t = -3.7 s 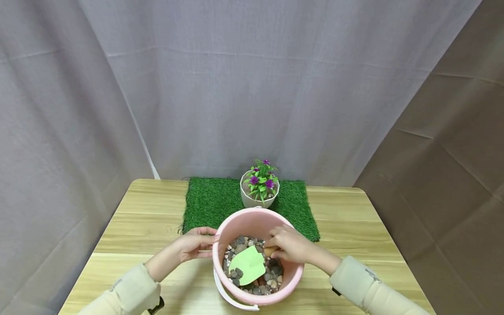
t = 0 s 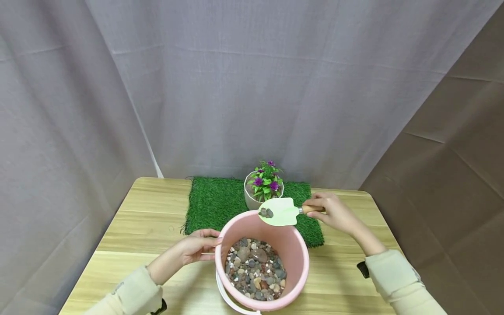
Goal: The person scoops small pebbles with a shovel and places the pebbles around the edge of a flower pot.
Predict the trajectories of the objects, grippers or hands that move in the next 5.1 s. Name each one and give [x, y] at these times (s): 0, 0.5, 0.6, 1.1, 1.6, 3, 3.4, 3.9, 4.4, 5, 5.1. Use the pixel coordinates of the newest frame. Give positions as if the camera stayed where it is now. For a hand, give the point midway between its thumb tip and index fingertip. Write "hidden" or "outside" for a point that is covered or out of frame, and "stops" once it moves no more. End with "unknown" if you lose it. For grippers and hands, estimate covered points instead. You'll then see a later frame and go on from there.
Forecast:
green shovel with wooden handle: [286, 211] [299, 201] [300, 200] [307, 195] [303, 190] [299, 181] [306, 177] [291, 188] [269, 229] [271, 260] [268, 261]
scoop of dark gray pebbles: [266, 213] [279, 200] [281, 198] [290, 191] [286, 187] hidden hidden hidden hidden hidden hidden
right hand: [312, 209] [324, 200] [326, 200] [330, 197] [323, 191] [320, 182] [329, 180] [317, 190] [295, 227] [289, 250] [287, 253]

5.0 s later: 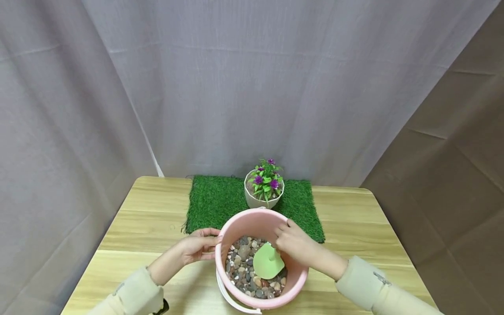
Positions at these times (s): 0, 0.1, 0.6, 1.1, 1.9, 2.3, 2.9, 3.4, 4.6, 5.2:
green shovel with wooden handle: [271, 258] [268, 260] [261, 270] [262, 264] [270, 236] [274, 227] [289, 211] [302, 201] [293, 185] [293, 182]
scoop of tan and gray pebbles: hidden hidden [252, 282] [250, 276] [252, 242] [257, 231] [272, 212] [286, 198] hidden hidden
right hand: [289, 248] [287, 251] [280, 261] [285, 253] [295, 229] [301, 222] [316, 209] [327, 201] [311, 187] [312, 183]

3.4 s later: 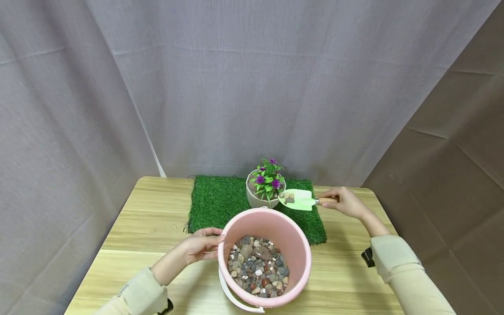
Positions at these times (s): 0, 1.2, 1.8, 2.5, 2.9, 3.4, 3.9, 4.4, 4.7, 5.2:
green shovel with wooden handle: [304, 200] [295, 185] [294, 182] [303, 178] [307, 176] [293, 184] [274, 217] [265, 248] [256, 262] [256, 260]
right hand: [329, 201] [312, 186] [313, 182] [325, 178] [330, 177] [318, 183] [300, 214] [285, 240] [274, 250] [275, 250]

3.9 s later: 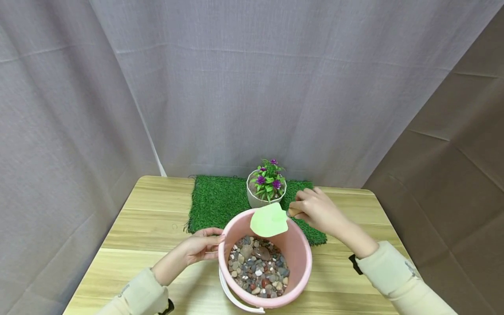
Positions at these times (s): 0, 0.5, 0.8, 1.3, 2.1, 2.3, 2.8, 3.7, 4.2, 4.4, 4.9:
green shovel with wooden handle: [275, 218] [265, 248] [255, 262] [256, 261] [257, 267] [255, 263] [258, 261] [272, 224] [282, 216] [288, 211] [301, 204]
scoop of reddish and tan pebbles: hidden hidden hidden hidden hidden [239, 278] [238, 277] [249, 229] [259, 218] [265, 211] [279, 199]
right hand: [300, 214] [285, 241] [275, 250] [275, 250] [276, 255] [275, 252] [281, 249] [299, 220] [309, 213] [314, 210] [326, 204]

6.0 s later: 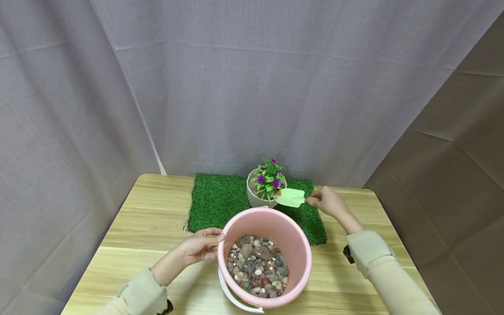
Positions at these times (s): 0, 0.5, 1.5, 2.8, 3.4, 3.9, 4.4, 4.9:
green shovel with wooden handle: [297, 199] [296, 196] [297, 190] [260, 261] [256, 262] [257, 264] [259, 253] [266, 238]
gray-beige pebble: hidden hidden hidden hidden hidden hidden [231, 264] [237, 244]
right hand: [316, 201] [316, 197] [320, 192] [282, 253] [278, 254] [280, 255] [284, 244] [292, 231]

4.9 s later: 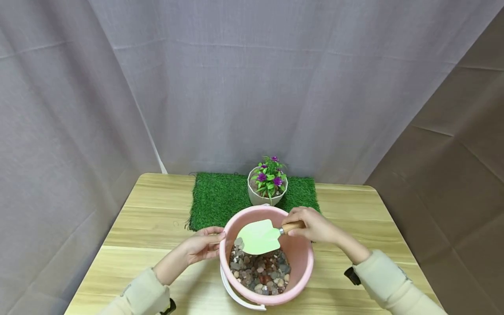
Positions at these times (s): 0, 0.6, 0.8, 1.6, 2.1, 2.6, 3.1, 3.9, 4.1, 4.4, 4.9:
green shovel with wooden handle: [267, 235] [280, 219] [288, 212] [306, 200] [301, 196] [302, 193] [290, 201] [274, 242] [272, 247] [266, 258] [261, 260]
gray-beige pebble: [239, 242] [253, 221] [261, 212] [284, 194] [278, 193] hidden hidden hidden hidden hidden hidden
right hand: [293, 229] [307, 216] [314, 211] [330, 201] [322, 196] [325, 193] [316, 201] [295, 237] [290, 241] [286, 251] [283, 250]

